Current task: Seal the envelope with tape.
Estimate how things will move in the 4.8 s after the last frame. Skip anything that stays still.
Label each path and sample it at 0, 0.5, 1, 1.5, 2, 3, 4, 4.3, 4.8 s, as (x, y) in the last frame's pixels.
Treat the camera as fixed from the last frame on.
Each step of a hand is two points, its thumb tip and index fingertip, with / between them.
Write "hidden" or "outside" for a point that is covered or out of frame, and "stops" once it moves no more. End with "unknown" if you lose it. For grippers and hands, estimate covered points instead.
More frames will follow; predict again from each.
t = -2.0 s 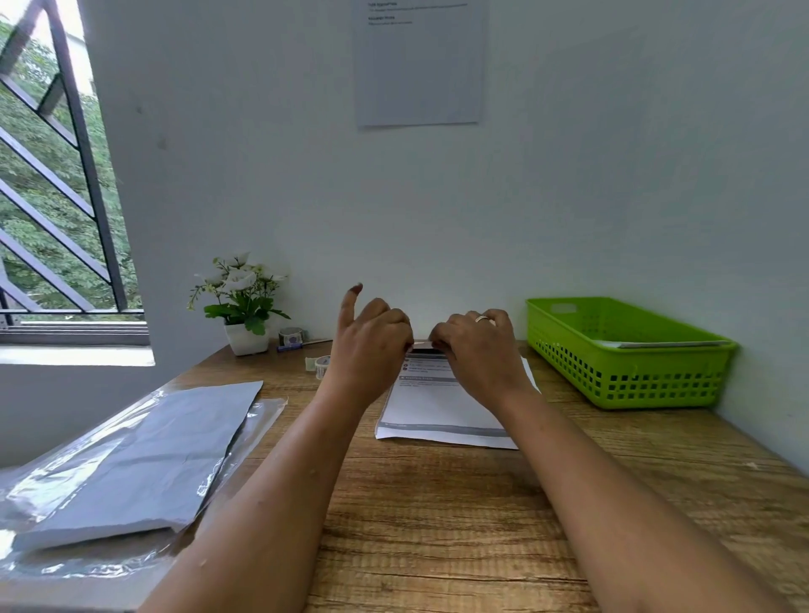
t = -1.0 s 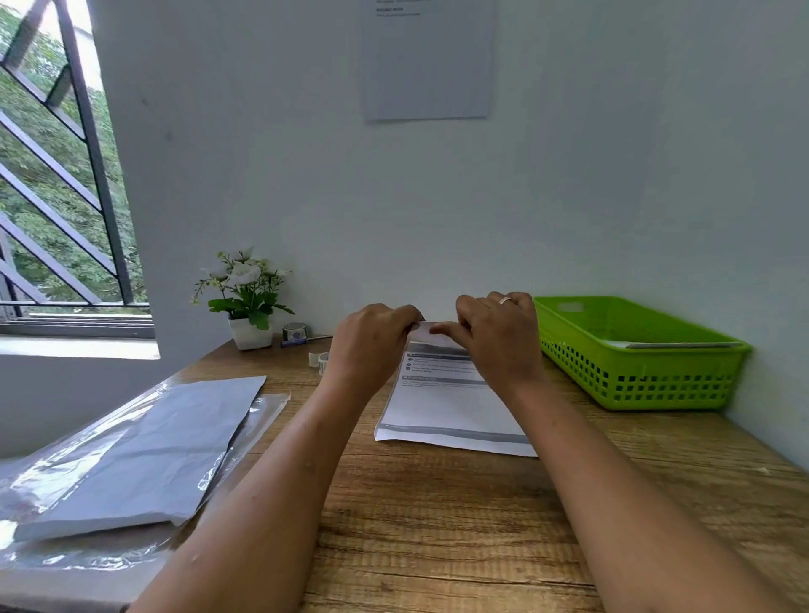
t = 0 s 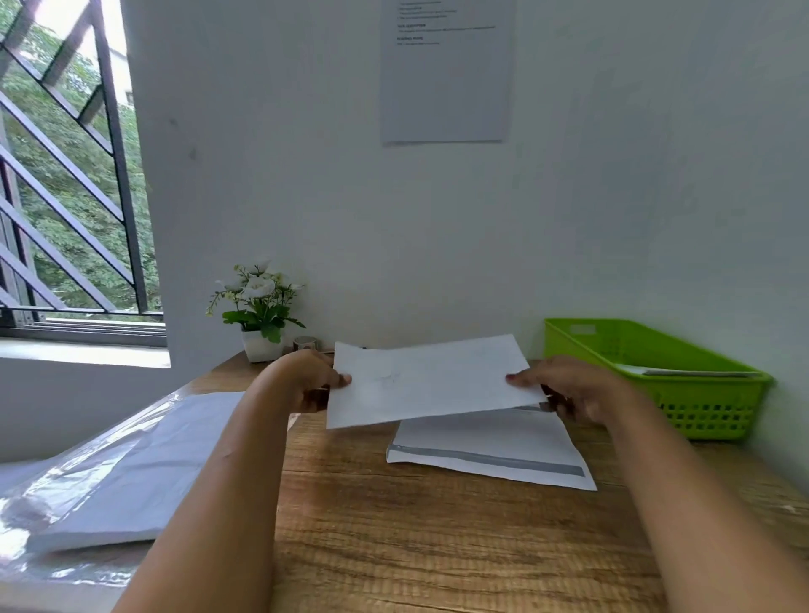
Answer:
white envelope with handwriting: (432, 380) (431, 427) (447, 426) stops
small tape roll: (339, 379) (339, 379) (348, 374) (462, 375) (394, 365) (345, 383) stops
small green piece of tape: hidden hidden hidden hidden (479, 360) (467, 385) (475, 367) (494, 384) (489, 403)
left hand: (351, 382)/(345, 380) (330, 410)/(318, 404) (344, 379)/(342, 376) (471, 392)/(456, 377) (406, 372)/(396, 373) (468, 382)/(464, 361) (456, 379)/(471, 376) (476, 412)/(486, 392) (477, 416)/(482, 391)
right hand: (506, 382)/(518, 389) (505, 412)/(550, 431) (499, 381)/(510, 392) (472, 353)/(459, 351) (484, 355)/(483, 357) (463, 383)/(457, 378) (478, 369)/(478, 363) (504, 379)/(502, 383) (499, 390)/(499, 390)

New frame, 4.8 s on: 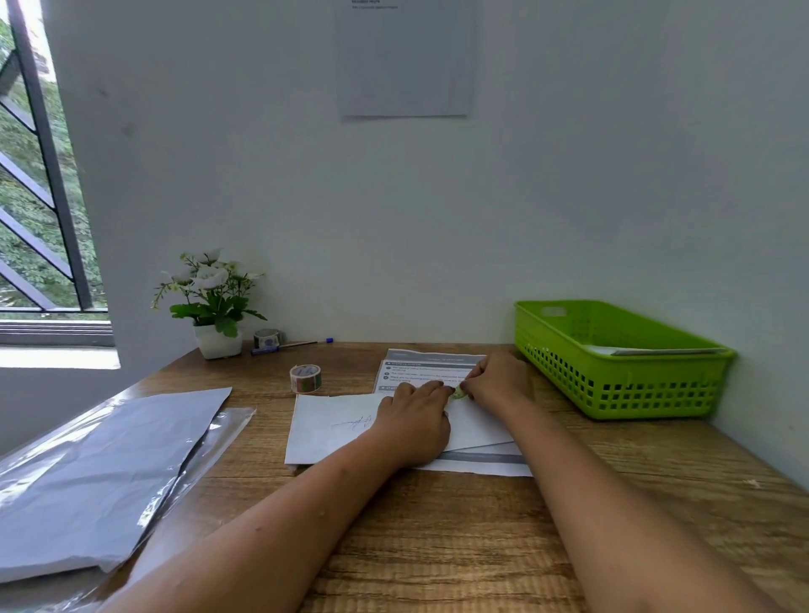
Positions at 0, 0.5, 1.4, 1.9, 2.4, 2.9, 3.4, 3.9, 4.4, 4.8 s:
white envelope with handwriting: (398, 423) (398, 423) (398, 423) (398, 423) (398, 423) (398, 423) (398, 423) (398, 423) (407, 427) (399, 341)
small green piece of tape: (458, 392) (456, 393) (454, 396) (456, 396) (458, 396) (461, 396) (461, 396) (461, 396) (457, 394) (441, 299)
left hand: (445, 406)/(451, 380) (445, 407)/(449, 388) (444, 408)/(448, 393) (440, 408)/(446, 397) (441, 407)/(451, 396) (441, 407)/(448, 389) (441, 407)/(448, 395) (442, 409)/(446, 396) (343, 407)/(326, 386) (310, 322)/(324, 302)
right hand: (469, 377)/(469, 378) (468, 378)/(467, 376) (468, 387)/(471, 377) (455, 384)/(474, 380) (456, 392)/(473, 390) (465, 391)/(476, 388) (476, 392)/(477, 388) (480, 383)/(485, 382) (492, 387)/(496, 387) (481, 349)/(488, 366)

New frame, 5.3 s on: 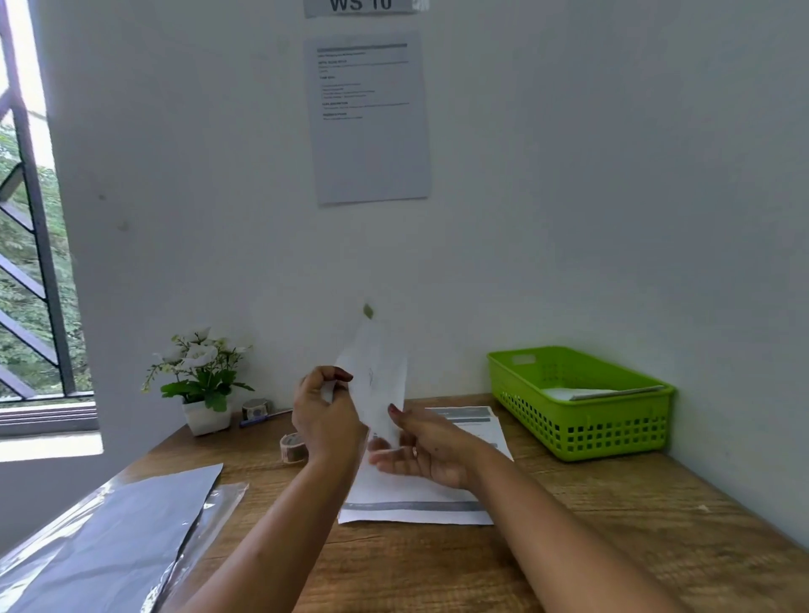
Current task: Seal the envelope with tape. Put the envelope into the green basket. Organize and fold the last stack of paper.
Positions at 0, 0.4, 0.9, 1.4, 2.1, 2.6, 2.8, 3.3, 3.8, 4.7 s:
white envelope with handwriting: (374, 377) (420, 355) (592, 365) (612, 383) (608, 395) stops
printed paper sheet: (427, 465) (427, 465) (427, 465) (427, 465) (427, 465) (410, 471) (410, 488) (413, 478) (395, 485) (418, 483)
left hand: (343, 396)/(355, 381) (412, 406)/(429, 403) (551, 365)/(564, 352) (579, 370)/(582, 365) (370, 420)/(384, 413) (344, 454)/(332, 440) (362, 451)/(344, 426) (349, 421)/(355, 419) (372, 421)/(376, 417) (391, 447)/(397, 445)
right hand: (390, 410)/(384, 418) (449, 389)/(450, 381) (600, 368)/(607, 363) (623, 375)/(638, 357) (466, 377)/(470, 374) (405, 468)/(419, 445) (425, 442)/(438, 424) (454, 421)/(452, 412) (401, 423)/(396, 415) (424, 425)/(418, 429)

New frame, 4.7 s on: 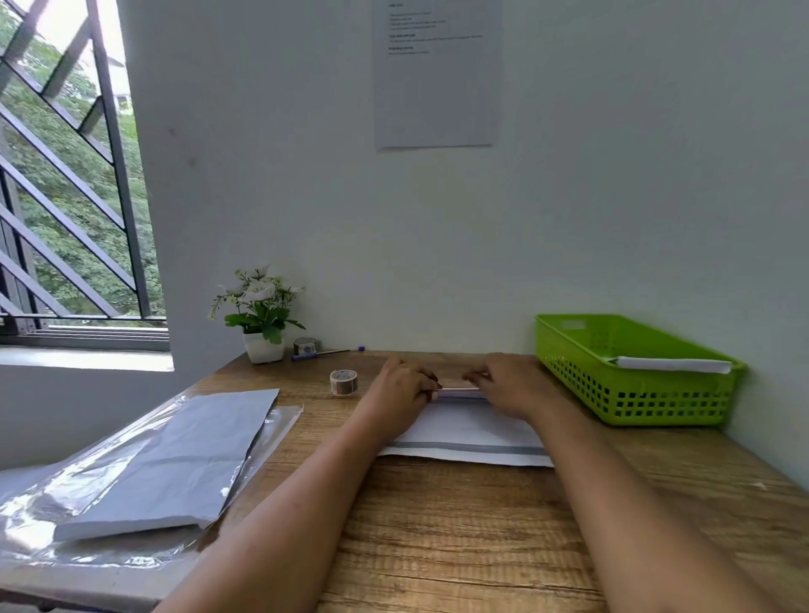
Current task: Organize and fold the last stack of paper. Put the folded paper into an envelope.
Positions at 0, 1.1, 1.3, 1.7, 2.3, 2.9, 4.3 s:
printed paper sheet: (461, 423) (460, 427) (461, 429) (455, 422) (460, 404) stops
plain white envelope: (186, 458) (186, 458) (186, 458) (186, 458) (186, 458) (186, 458) (156, 483)
left hand: (435, 390)/(440, 390) (407, 406)/(407, 393) (396, 403)/(410, 394) (391, 404)/(412, 395) (376, 403)/(403, 387) (436, 409)/(423, 389) (215, 427)/(204, 404)
right hand: (468, 375)/(461, 378) (442, 453)/(434, 407) (451, 453)/(433, 411) (485, 436)/(440, 400) (477, 405)/(481, 363) (461, 408)/(469, 391) (235, 455)/(253, 420)

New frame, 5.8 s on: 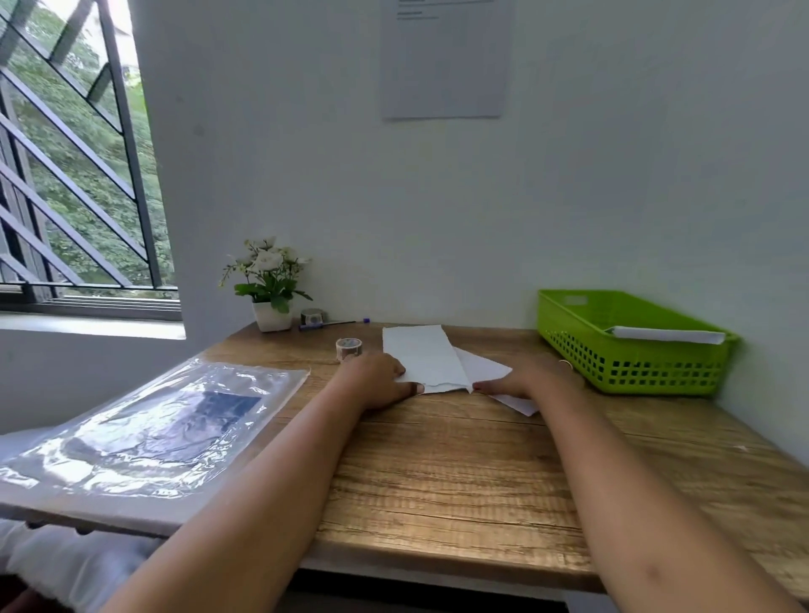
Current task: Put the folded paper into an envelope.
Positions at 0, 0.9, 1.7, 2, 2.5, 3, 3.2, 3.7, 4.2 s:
printed paper sheet: (493, 377) (497, 326) (510, 353) (512, 356) (513, 366) (517, 371) (517, 367) (514, 368) (510, 368)
plain white envelope: (423, 358) (418, 347) (414, 345) (413, 344) (414, 343) (417, 344) (418, 344) (422, 345) (425, 348)
left hand: (423, 384)/(402, 368) (426, 358)/(421, 360) (415, 362)/(429, 357) (417, 359)/(436, 349) (414, 352)/(436, 343) (409, 351)/(431, 356) (409, 360)/(434, 354) (422, 372)/(434, 351) (433, 379)/(447, 354)
right hand: (460, 387)/(502, 374) (491, 327)/(483, 312) (517, 359)/(493, 359) (507, 352)/(488, 353) (518, 371)/(493, 367) (519, 372)/(503, 382) (517, 370)/(494, 367) (519, 372)/(490, 373) (510, 368)/(491, 367)

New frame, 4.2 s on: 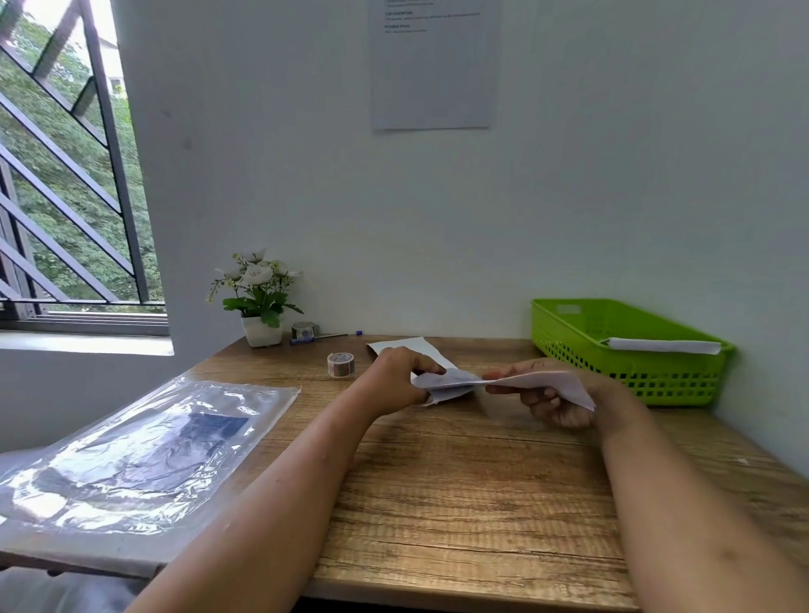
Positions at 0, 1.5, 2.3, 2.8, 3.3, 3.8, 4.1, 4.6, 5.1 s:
printed paper sheet: (506, 382) (465, 367) (464, 385) hidden hidden hidden hidden hidden hidden
plain white envelope: (418, 363) (429, 361) (441, 365) (454, 372) (454, 369) (455, 370) (450, 362) (446, 355) (454, 361)
left hand: (427, 395)/(441, 368) (449, 385)/(462, 358) (455, 402)/(472, 368) (463, 407)/(482, 377) (437, 399)/(439, 376) (435, 391)/(430, 394) (420, 365)/(420, 378) (432, 352)/(440, 348) (397, 347)/(407, 350)
right hand: (506, 382)/(486, 381) (480, 364)/(484, 363) (462, 403)/(467, 368) (456, 392)/(466, 381) (457, 420)/(461, 402) (459, 403)/(464, 399) (452, 384)/(445, 376) (447, 352)/(453, 355) (447, 369)/(492, 367)

